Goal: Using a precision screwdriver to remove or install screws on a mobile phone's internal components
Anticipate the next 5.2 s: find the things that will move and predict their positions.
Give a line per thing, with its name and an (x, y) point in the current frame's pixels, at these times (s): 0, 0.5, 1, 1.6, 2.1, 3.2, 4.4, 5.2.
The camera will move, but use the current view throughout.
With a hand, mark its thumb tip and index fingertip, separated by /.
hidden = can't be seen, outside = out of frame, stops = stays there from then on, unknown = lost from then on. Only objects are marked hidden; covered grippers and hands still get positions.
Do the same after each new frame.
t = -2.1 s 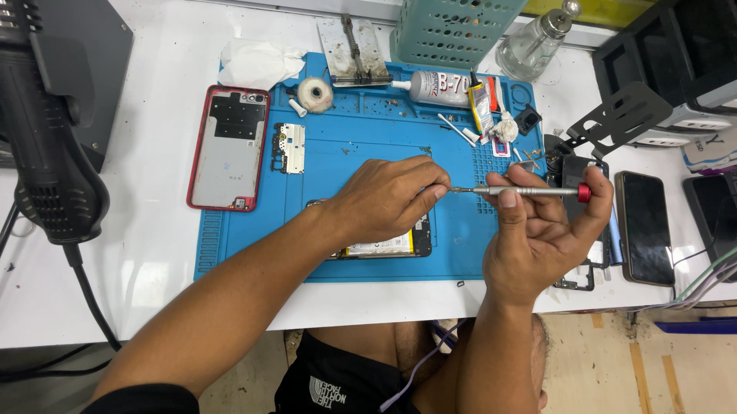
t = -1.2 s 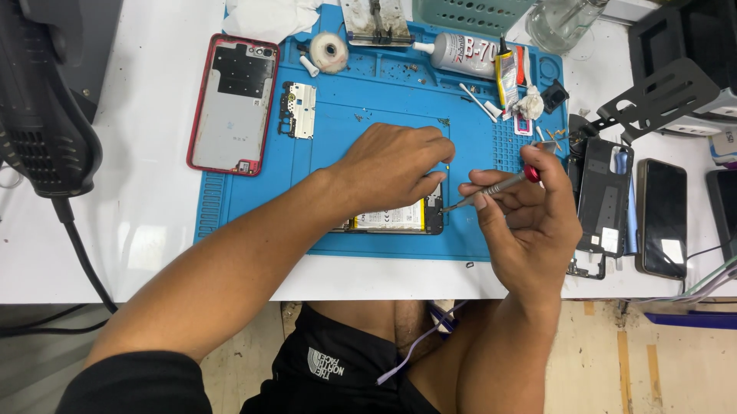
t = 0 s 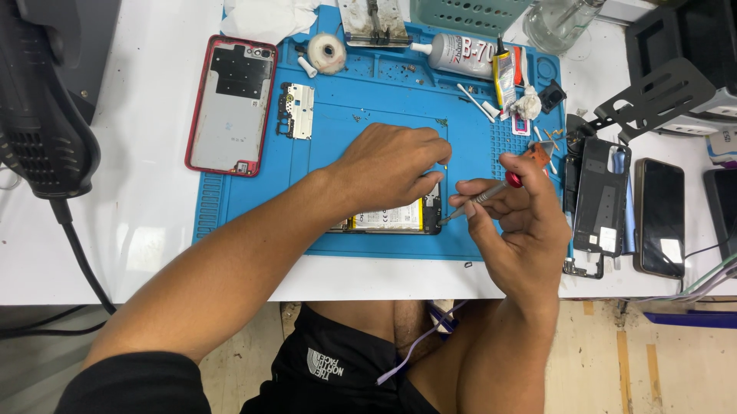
right hand: (469, 204)/(502, 161) (463, 202)/(494, 169) (464, 199)/(500, 169) (478, 198)/(500, 165) (465, 198)/(499, 156) (475, 214)/(489, 170) (464, 206)/(489, 159) (462, 218)/(480, 171)

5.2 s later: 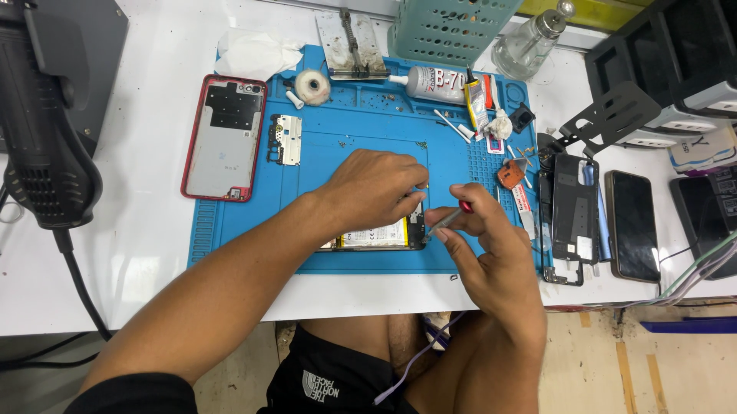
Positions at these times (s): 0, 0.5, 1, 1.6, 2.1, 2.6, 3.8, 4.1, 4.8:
silver precision screwdriver with red cap: (449, 220) (466, 213) (510, 193) (509, 192) (517, 190) (517, 190) (522, 194) (503, 200) (455, 219)
left hand: (417, 193)/(414, 192) (418, 193)/(418, 191) (436, 210)/(440, 197) (440, 202)/(441, 203) (437, 187)/(442, 197) (438, 186)/(442, 194) (441, 196)/(442, 201) (436, 182)/(438, 191) (430, 187)/(429, 190)
right hand: (442, 233)/(454, 189) (452, 224)/(484, 173) (498, 194)/(571, 157) (491, 191)/(562, 157) (506, 190)/(582, 163) (507, 190)/(582, 164) (507, 194)/(584, 171) (492, 202)/(556, 169) (444, 228)/(474, 181)

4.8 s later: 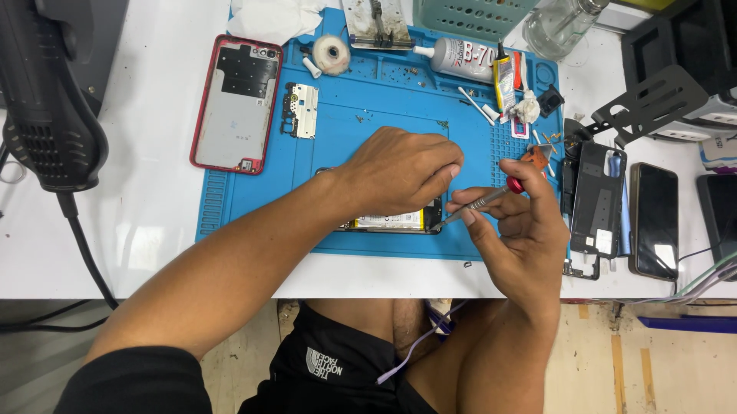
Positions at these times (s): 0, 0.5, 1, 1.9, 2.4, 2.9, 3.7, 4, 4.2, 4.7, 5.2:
silver precision screwdriver with red cap: (479, 204) (468, 213) (462, 211) (475, 204) (478, 202) (478, 203) (462, 212) (469, 207) stops
right hand: (466, 213)/(503, 165) (467, 226)/(485, 183) (454, 221)/(469, 181) (457, 207)/(490, 170) (469, 201)/(492, 170) (463, 206)/(491, 172) (457, 221)/(468, 181) (442, 212)/(484, 184) (457, 216)/(480, 178) (446, 211)/(482, 180) (448, 215)/(477, 184)

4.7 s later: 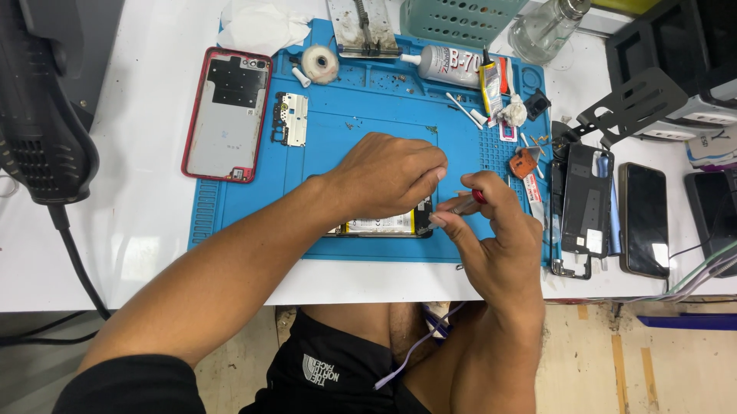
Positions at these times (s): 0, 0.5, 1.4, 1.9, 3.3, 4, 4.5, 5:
silver precision screwdriver with red cap: (456, 209) (454, 211) (453, 212) (454, 212) (520, 188) (522, 185) (534, 186) (530, 186)
left hand: (438, 171)/(433, 178) (438, 171)/(432, 178) (437, 172)/(432, 178) (439, 172)/(430, 179) (444, 198)/(443, 206) (450, 189)/(442, 203) (448, 178)/(442, 197) (446, 180)/(445, 196)
right hand: (434, 215)/(468, 184) (436, 219)/(463, 187) (436, 220)/(464, 187) (437, 218)/(467, 188) (510, 188)/(578, 154) (507, 183)/(577, 156) (525, 182)/(599, 162) (522, 181)/(594, 161)

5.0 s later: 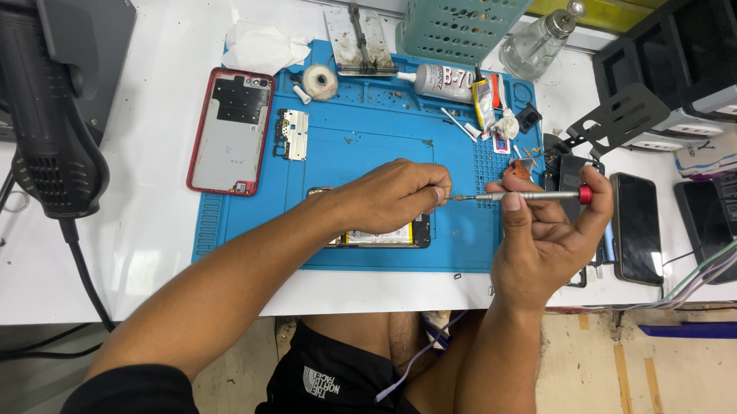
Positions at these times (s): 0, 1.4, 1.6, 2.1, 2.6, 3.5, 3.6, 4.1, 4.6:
silver precision screwdriver with red cap: (522, 197) (507, 201) (475, 209) (467, 211) (462, 211) (452, 214) (451, 215) (455, 214) (457, 213)
left hand: (442, 192)/(441, 208) (435, 168)/(445, 184) (433, 163)/(442, 178) (431, 166)/(441, 179) (432, 166)/(442, 178) (420, 192)/(424, 195) (421, 190)/(424, 197) (420, 191)/(425, 196) (427, 191)/(423, 200)
right hand: (514, 192)/(581, 173) (496, 200)/(559, 172) (462, 210)/(506, 173) (452, 214)/(492, 175) (448, 215)/(485, 175) (440, 223)/(464, 182) (446, 222)/(465, 181) (449, 220)/(470, 184) (443, 212)/(473, 179)

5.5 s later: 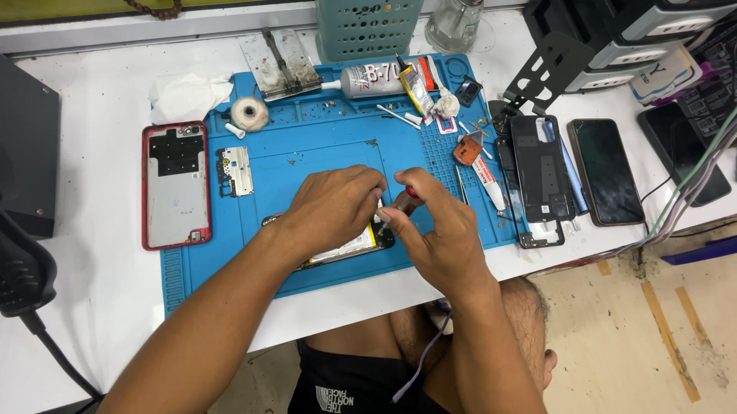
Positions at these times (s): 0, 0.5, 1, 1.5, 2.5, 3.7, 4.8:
silver precision screwdriver with red cap: (398, 208) (390, 209) (392, 206) (397, 208) (397, 210) (392, 213) (441, 184)
left hand: (375, 191)/(377, 194) (374, 193)/(373, 200) (374, 187)/(373, 191) (372, 189)/(374, 195) (372, 189)/(374, 194) (378, 193)/(374, 198) (387, 207)/(389, 205)
right hand: (383, 209)/(394, 175) (385, 213)/(385, 174) (396, 207)/(397, 171) (394, 209)/(404, 173) (389, 215)/(402, 176) (380, 220)/(391, 182) (435, 189)/(474, 138)

